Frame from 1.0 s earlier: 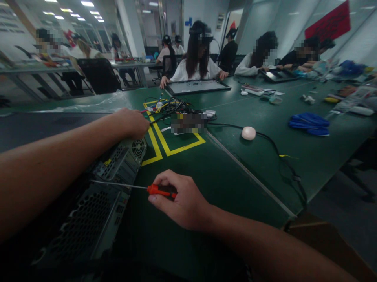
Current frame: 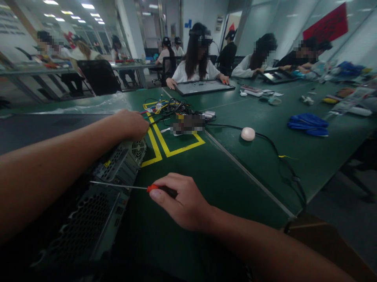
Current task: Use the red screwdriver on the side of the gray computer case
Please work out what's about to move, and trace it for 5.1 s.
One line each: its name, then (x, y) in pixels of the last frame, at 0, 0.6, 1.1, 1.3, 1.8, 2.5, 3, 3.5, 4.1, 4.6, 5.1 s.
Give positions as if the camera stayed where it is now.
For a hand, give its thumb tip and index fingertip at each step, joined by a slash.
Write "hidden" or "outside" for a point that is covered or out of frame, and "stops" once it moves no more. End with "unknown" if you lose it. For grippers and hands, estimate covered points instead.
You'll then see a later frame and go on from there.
right hand: (148, 192)/(149, 196) (148, 200)/(153, 193) (147, 200)/(151, 193) (148, 200)/(152, 193) (147, 196)/(151, 194) (149, 199)/(152, 192) (149, 199)/(152, 193) (149, 198)/(151, 194) (149, 198)/(151, 194) (148, 196)/(150, 193) (148, 201)/(153, 192)

